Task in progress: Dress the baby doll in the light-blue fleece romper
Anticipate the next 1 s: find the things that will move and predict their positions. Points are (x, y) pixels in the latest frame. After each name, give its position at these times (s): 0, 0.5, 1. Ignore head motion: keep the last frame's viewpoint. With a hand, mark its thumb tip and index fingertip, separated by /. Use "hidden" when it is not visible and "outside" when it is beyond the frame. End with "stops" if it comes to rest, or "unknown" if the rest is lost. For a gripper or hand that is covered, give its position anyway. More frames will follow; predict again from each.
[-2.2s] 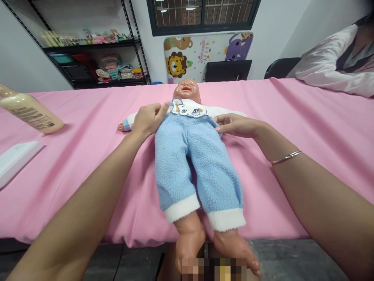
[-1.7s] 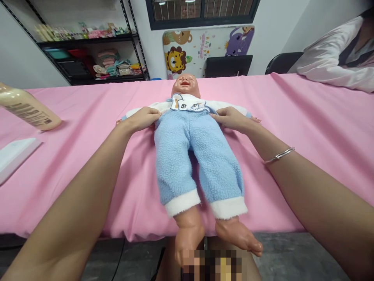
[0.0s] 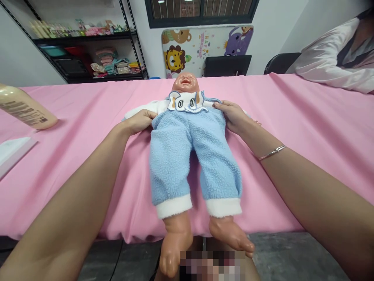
left hand: (158, 128)/(161, 128) (207, 109)/(214, 107) (209, 99)/(212, 76)
right hand: (212, 107)/(215, 107) (217, 93)/(224, 92) (228, 125)/(236, 118)

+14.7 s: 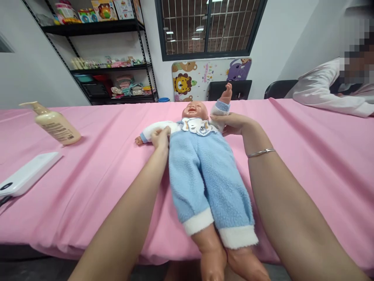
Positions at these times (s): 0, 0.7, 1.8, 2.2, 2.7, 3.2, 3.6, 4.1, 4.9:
baby doll: (198, 150) (188, 145) (191, 144) (193, 144) (194, 143) (195, 143) (195, 143) (191, 145) (191, 145)
light-blue fleece romper: (199, 163) (188, 156) (193, 154) (196, 153) (197, 152) (198, 152) (198, 154) (194, 155) (194, 159)
right hand: (209, 119)/(209, 120) (226, 127)/(250, 124) (196, 148)/(200, 146) (163, 232)/(173, 223) (268, 209)/(260, 214) (255, 202)/(256, 208) (252, 219)/(266, 234) (194, 149)/(194, 133) (199, 146)/(197, 139)

